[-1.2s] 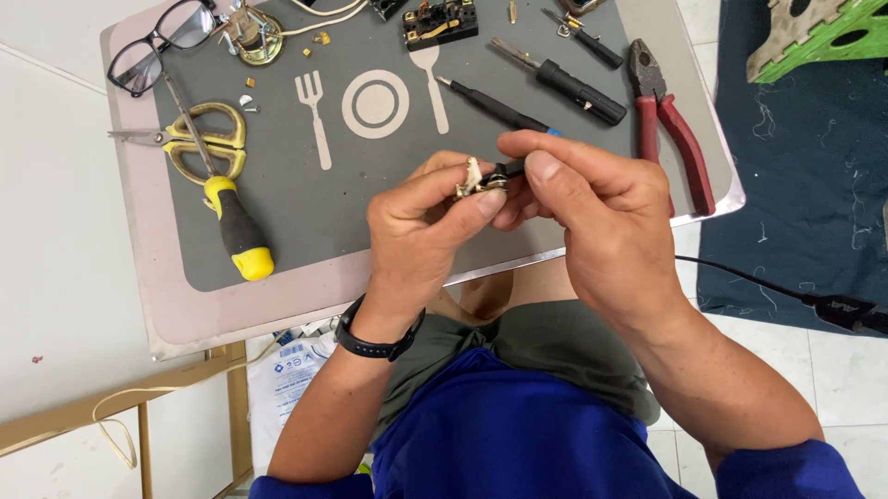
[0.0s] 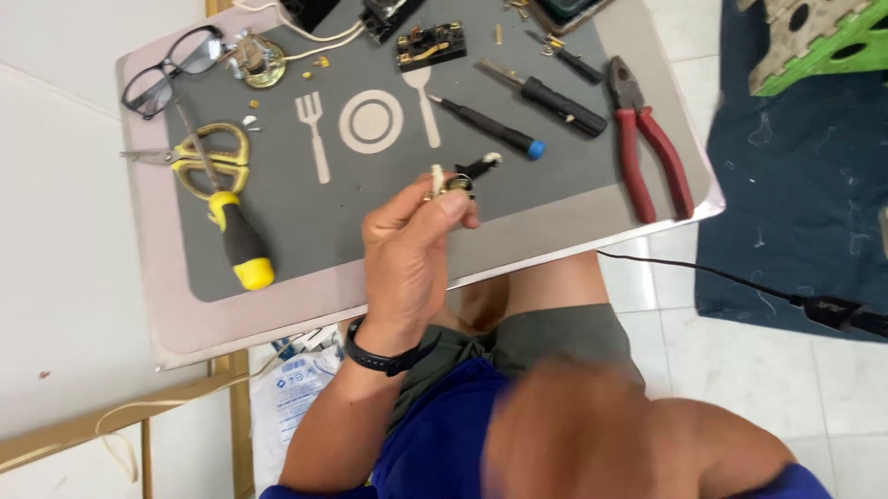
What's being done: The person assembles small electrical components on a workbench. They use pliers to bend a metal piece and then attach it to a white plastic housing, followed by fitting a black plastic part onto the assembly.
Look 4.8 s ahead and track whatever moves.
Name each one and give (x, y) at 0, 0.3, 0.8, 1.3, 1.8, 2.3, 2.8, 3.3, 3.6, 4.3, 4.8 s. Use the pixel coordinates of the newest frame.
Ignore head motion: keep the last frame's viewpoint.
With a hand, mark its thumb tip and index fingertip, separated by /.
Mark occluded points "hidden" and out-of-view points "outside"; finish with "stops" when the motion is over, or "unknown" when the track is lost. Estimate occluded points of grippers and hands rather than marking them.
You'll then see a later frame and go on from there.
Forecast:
metal and white plastic switch mechanism: (450, 186) (436, 185) (430, 168) (462, 136) (464, 100) (477, 121) (485, 122) (464, 163) (455, 171) (469, 148) (479, 152)
black plastic lever with white tip: (479, 166) (463, 165) (458, 148) (487, 120) (461, 81) (464, 108) (477, 109) (463, 139) (461, 149) (467, 124) (478, 129)
left hand: (458, 200)/(462, 191) (447, 204)/(443, 184) (449, 187)/(445, 162) (473, 158)/(468, 140) (461, 115)/(455, 86) (465, 131)/(453, 80) (476, 135)/(471, 98) (447, 140)/(451, 114) (458, 134)/(470, 113) (449, 120)/(461, 100) (476, 170)/(481, 95)
right hand: (685, 425)/(665, 466) (638, 449)/(596, 440) (488, 231)/(500, 158) (483, 133)/(477, 134) (474, 114)/(468, 79) (480, 125)/(476, 116) (491, 123)/(493, 102) (476, 160)/(476, 144) (464, 174)/(470, 160) (478, 159)/(480, 132) (485, 166)/(489, 134)

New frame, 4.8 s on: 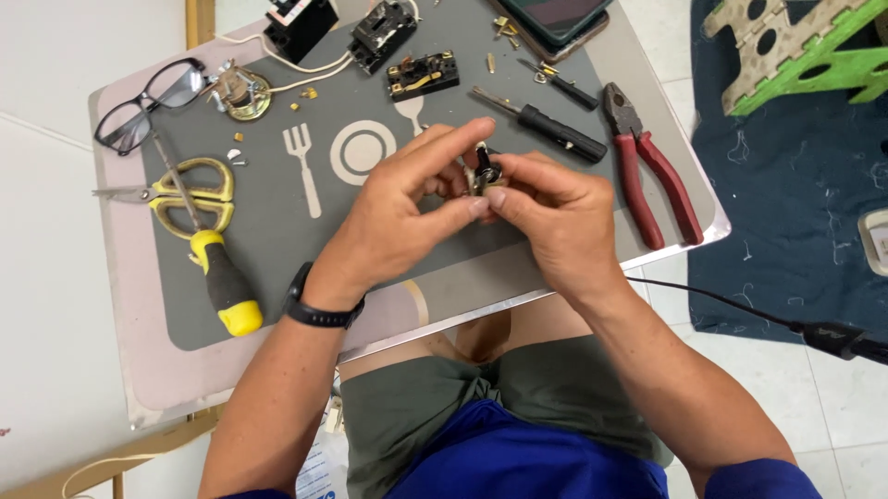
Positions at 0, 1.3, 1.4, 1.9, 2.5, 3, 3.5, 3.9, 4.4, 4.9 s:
metal and white plastic switch mechanism: (484, 180) (482, 196) (485, 190) (492, 187) (485, 205) (479, 209) (477, 208) (480, 209) (482, 205) (476, 196)
black plastic lever with white tip: (483, 157) (479, 186) (483, 181) (484, 171) (478, 183) (481, 188) (480, 186) (491, 176) (468, 180) (432, 186)
left hand: (483, 199)/(487, 122) (469, 173)/(496, 149) (470, 171)/(496, 150) (461, 164)/(487, 156) (469, 158)/(485, 155) (484, 159)/(495, 143) (481, 157)/(486, 146) (469, 173)/(496, 152) (469, 184)/(475, 159) (426, 178)/(428, 156)
right hand: (489, 194)/(493, 161) (490, 196)/(487, 196) (493, 192)/(491, 194) (496, 194)/(502, 191) (494, 207)/(499, 183) (486, 219)/(490, 188) (487, 218)/(492, 188) (490, 211)/(492, 200) (495, 209)/(498, 202) (492, 202)/(496, 196)

